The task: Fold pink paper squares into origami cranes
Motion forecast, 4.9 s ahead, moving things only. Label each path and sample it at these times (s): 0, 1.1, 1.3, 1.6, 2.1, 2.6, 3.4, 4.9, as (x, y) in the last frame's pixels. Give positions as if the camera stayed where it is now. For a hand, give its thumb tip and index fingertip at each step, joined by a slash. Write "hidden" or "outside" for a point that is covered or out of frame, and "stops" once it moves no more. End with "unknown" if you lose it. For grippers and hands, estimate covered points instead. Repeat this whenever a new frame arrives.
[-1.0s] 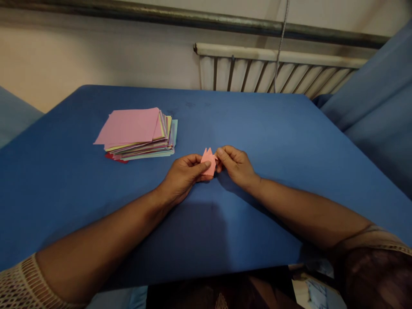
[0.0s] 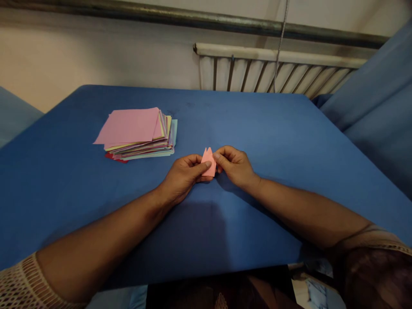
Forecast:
pink origami crane: (209, 162) (210, 162) (207, 158) (207, 156) (208, 156) (209, 155) stops
left hand: (214, 163)/(210, 165) (214, 166)/(210, 168) (212, 163)/(208, 165) (212, 162)/(208, 163) (205, 153)/(201, 155) (207, 159)/(203, 158) (205, 158)/(203, 156) (203, 160)/(200, 158)
right hand: (212, 152)/(216, 162) (214, 152)/(216, 162) (214, 151)/(215, 161) (209, 157)/(214, 161) (213, 154)/(213, 158) (215, 153)/(216, 153) (213, 152)/(211, 157) (215, 152)/(217, 151)

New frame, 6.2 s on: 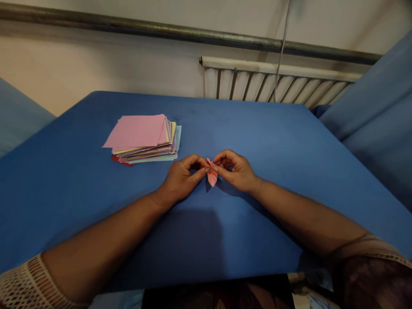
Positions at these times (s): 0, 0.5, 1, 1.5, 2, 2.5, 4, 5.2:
pink origami crane: (212, 173) (211, 167) (210, 162) (212, 167) stops
left hand: (212, 169)/(209, 169) (211, 168)/(208, 168) (205, 161)/(201, 162) (199, 170)/(200, 171) (200, 171)/(200, 173) (201, 172)/(204, 174) (200, 167)/(201, 159) (198, 163)/(196, 162)
right hand: (210, 168)/(214, 163) (211, 168)/(216, 168) (217, 160)/(221, 160) (224, 166)/(223, 167) (223, 167)/(222, 169) (223, 167)/(221, 171) (226, 154)/(225, 153) (217, 173)/(217, 167)

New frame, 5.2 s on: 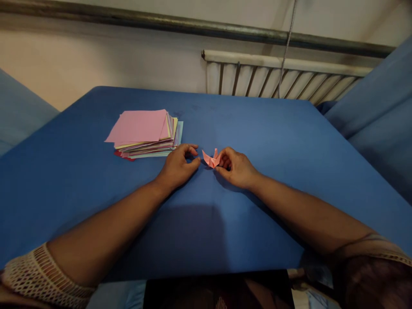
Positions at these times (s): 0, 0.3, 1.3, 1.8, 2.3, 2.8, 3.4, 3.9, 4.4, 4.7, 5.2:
left hand: (199, 159)/(197, 157) (206, 165)/(202, 166) (204, 159)/(203, 157) (208, 160)/(204, 161) (203, 170)/(200, 173) (209, 162)/(204, 167) (211, 168)/(210, 161) (203, 168)/(201, 170) (202, 169)/(200, 170) (203, 169)/(201, 171) (206, 164)/(203, 164)
right hand: (218, 169)/(218, 163) (226, 161)/(222, 156) (216, 160)/(217, 154) (216, 157)/(216, 157) (223, 158)/(221, 158) (225, 159)/(224, 152) (215, 165)/(219, 167) (223, 164)/(224, 166) (225, 166)/(224, 166) (226, 167)/(224, 167) (220, 164)/(222, 162)

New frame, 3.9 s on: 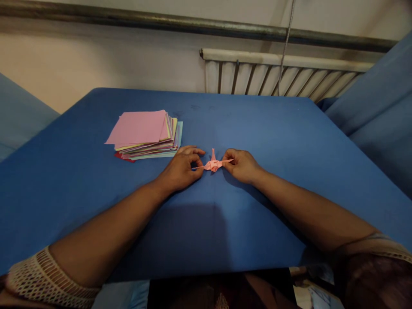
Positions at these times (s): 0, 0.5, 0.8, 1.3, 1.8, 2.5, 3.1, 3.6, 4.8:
pink origami crane: (214, 165) (214, 165) (214, 164) (213, 163) (213, 162) (211, 164) (209, 174) (208, 176) (206, 171)
left hand: (203, 168)/(202, 170) (202, 169)/(201, 170) (203, 169)/(201, 170) (206, 164)/(203, 164) (203, 171)/(204, 163) (203, 158)/(204, 156) (210, 161)/(207, 165) (206, 155)/(210, 161) (202, 149)/(203, 152)
right hand: (224, 164)/(224, 165) (226, 165)/(224, 166) (226, 166)/(225, 166) (220, 163)/(222, 162) (228, 164)/(225, 157) (219, 163)/(221, 160) (214, 171)/(215, 168) (214, 174)/(215, 171) (212, 167)/(212, 168)

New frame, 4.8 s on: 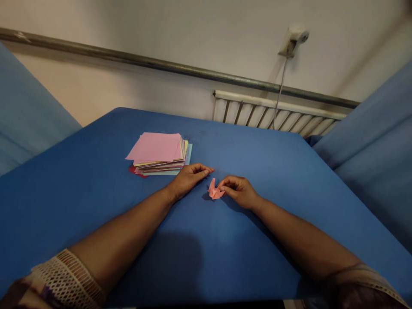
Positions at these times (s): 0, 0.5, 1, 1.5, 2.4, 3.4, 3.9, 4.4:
pink origami crane: (215, 191) (209, 139) stops
pink paper square: (155, 147) (155, 147) (155, 147) (155, 147) (155, 147) (157, 148) (215, 152) (222, 175)
left hand: (213, 172)/(212, 174) (211, 177)/(213, 179) (211, 176)/(213, 179) (211, 176)/(213, 179) (211, 177)/(212, 180) (211, 194)/(218, 186) (214, 178)/(218, 172) (218, 175)/(213, 173)
right hand: (219, 188)/(219, 189) (212, 137)/(213, 138) (212, 138)/(211, 140) (211, 140)/(210, 141) (211, 141)/(209, 142) (174, 162)/(173, 164) (243, 151)/(242, 160) (244, 168)/(237, 171)

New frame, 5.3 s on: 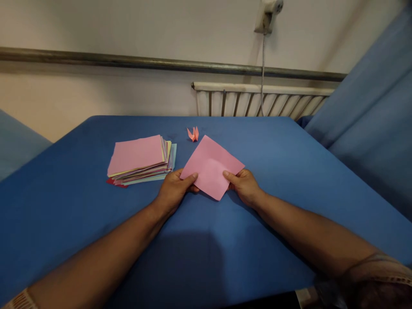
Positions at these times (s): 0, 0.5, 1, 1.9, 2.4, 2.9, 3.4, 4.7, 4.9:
pink paper square: (212, 167) (210, 176) (210, 181) (212, 188) (209, 179) stops
left hand: (201, 174)/(200, 175) (196, 171)/(196, 164) (206, 180)/(204, 178) (198, 186)/(205, 178) (201, 192)/(201, 189) (203, 190)/(199, 190) (202, 188)/(193, 190) (205, 187)/(198, 168) (205, 182)/(201, 182)
right hand: (222, 172)/(219, 169) (219, 177)/(221, 182) (218, 180)/(216, 174) (229, 187)/(226, 192) (221, 190)/(221, 189) (220, 183)/(228, 187) (216, 185)/(224, 175) (217, 184)/(219, 184) (218, 183)/(222, 184)

